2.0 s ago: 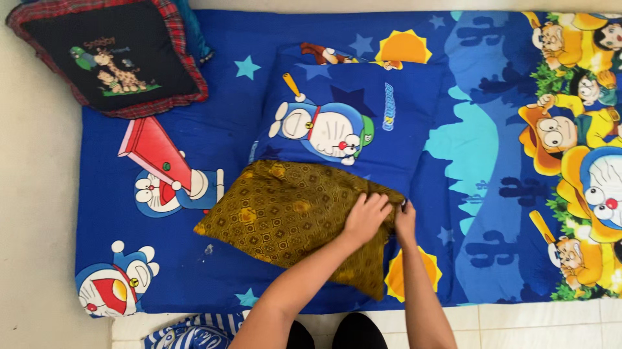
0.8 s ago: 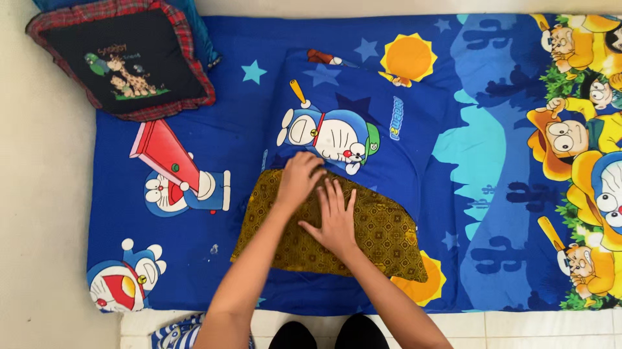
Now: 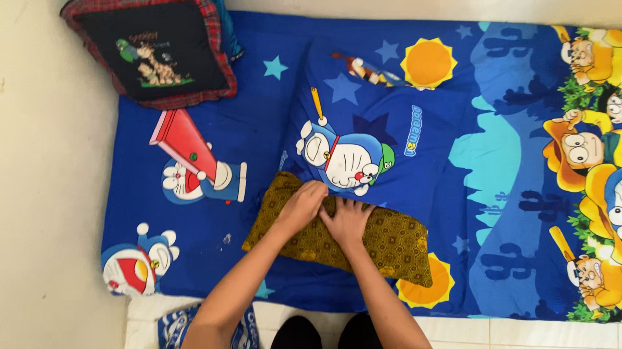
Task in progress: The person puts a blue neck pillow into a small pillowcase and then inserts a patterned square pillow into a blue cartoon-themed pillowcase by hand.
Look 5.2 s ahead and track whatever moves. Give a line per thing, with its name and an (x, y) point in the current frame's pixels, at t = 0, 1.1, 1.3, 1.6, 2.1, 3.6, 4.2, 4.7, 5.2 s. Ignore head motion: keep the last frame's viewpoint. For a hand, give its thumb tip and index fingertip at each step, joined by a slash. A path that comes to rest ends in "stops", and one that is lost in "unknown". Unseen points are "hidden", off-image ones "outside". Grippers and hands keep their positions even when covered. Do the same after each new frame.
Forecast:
brown patterned square pillow: (335, 231) (342, 222) (353, 218) (354, 221) (339, 219) (345, 207) (345, 198) (352, 201) (360, 209)
blue Doraemon cartoon pillowcase: (360, 170) (363, 162) (371, 155) (365, 159) (363, 166) (359, 162) (358, 152) (359, 153) (359, 160)
left hand: (321, 193)/(324, 190) (274, 190)/(276, 189) (272, 200)/(274, 199) (268, 212)/(269, 210) (314, 257)/(311, 250) (344, 318)/(350, 310) (296, 280)/(284, 263) (269, 259)/(265, 271) (262, 292)/(255, 300)
right hand: (320, 209)/(339, 189) (284, 204)/(283, 185) (310, 188)/(307, 178) (306, 197)/(308, 180) (349, 245)/(331, 226) (347, 216)/(317, 211) (337, 219)/(317, 203) (324, 204)/(291, 193) (334, 205)/(307, 186)

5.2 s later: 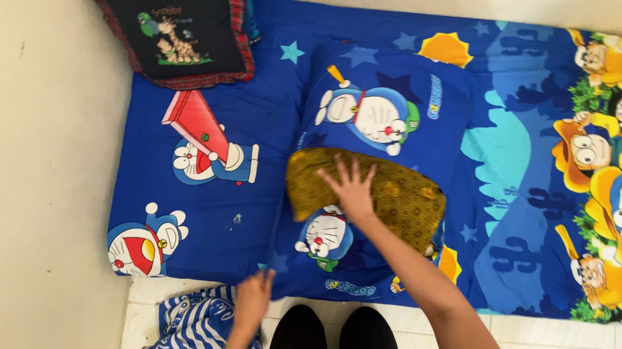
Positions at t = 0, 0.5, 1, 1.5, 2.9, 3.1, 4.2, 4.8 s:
brown patterned square pillow: (374, 192) (367, 197) (362, 206) (364, 208) (362, 205) (366, 216) (371, 234) (377, 224)
blue Doraemon cartoon pillowcase: (374, 143) (378, 151) (376, 154) (374, 169) (380, 158) (383, 172) (377, 175) (381, 167)
left hand: (275, 269)/(267, 278) (349, 162)/(364, 137) (405, 183)/(415, 171) (407, 205)/(418, 193) (329, 229)/(350, 200) (319, 226)/(348, 211) (293, 184)/(292, 177) (287, 186)/(284, 183)
right hand: (347, 188)/(322, 167) (336, 246)/(331, 228) (438, 195)/(448, 184) (462, 189)/(458, 188) (379, 240)/(382, 208) (413, 248)/(394, 225) (304, 258)/(291, 225) (340, 218)/(327, 199)

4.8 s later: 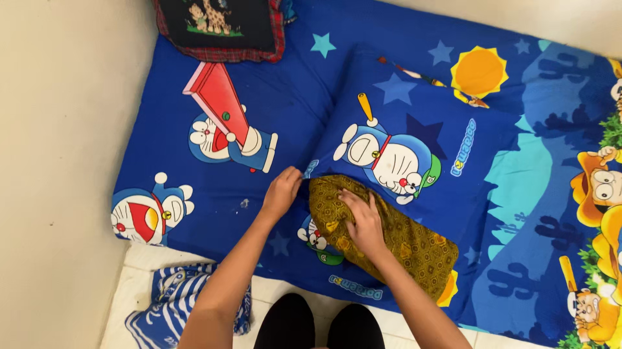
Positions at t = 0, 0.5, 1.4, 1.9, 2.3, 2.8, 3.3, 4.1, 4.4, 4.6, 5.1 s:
brown patterned square pillow: (387, 231) (379, 218) (391, 221) (388, 216) (391, 228) (395, 236) (398, 234) (382, 230) (379, 227) (376, 227) (386, 243)
blue Doraemon cartoon pillowcase: (397, 173) (402, 160) (407, 169) (405, 171) (402, 171) (408, 186) (410, 185) (398, 184) (404, 183) (398, 182) (391, 184)
left hand: (300, 178)/(297, 173) (317, 194)/(322, 182) (325, 215)/(327, 209) (334, 205)/(331, 198) (360, 217)/(369, 210) (354, 223)/(366, 220) (351, 233)/(357, 227) (357, 270)/(353, 268) (368, 278)/(362, 269) (380, 285)/(377, 285) (375, 290)/(368, 285)
right hand: (349, 219)/(340, 198) (379, 195)/(373, 170) (339, 225)/(336, 206) (338, 228)/(338, 220) (329, 236)/(334, 226) (349, 250)/(352, 242) (361, 250)/(364, 243) (386, 265)/(385, 242) (376, 237)/(380, 226) (373, 237)/(376, 221) (406, 281)/(428, 264)

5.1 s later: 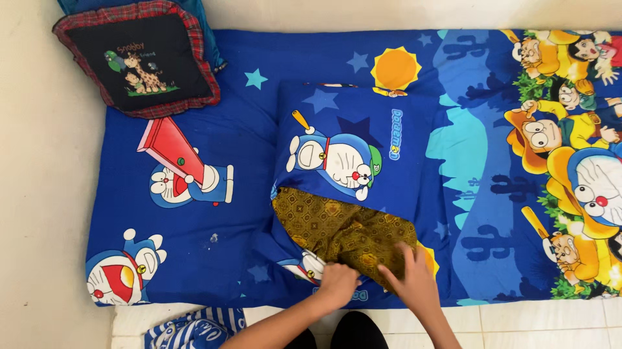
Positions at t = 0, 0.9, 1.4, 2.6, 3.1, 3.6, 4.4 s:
brown patterned square pillow: (348, 233) (346, 213) (346, 213) hidden hidden hidden hidden
left hand: (359, 285)/(352, 283) (328, 244)/(322, 237) (291, 230)/(289, 218) (268, 210)/(265, 215) (300, 185)/(289, 161) (339, 173)/(332, 153) (306, 184)/(303, 167)
right hand: (379, 264)/(393, 242) (404, 259)/(407, 249) (400, 217)/(400, 218) (408, 218)/(412, 214) (389, 187)/(403, 166) (367, 176)/(368, 161) (408, 182)/(416, 171)

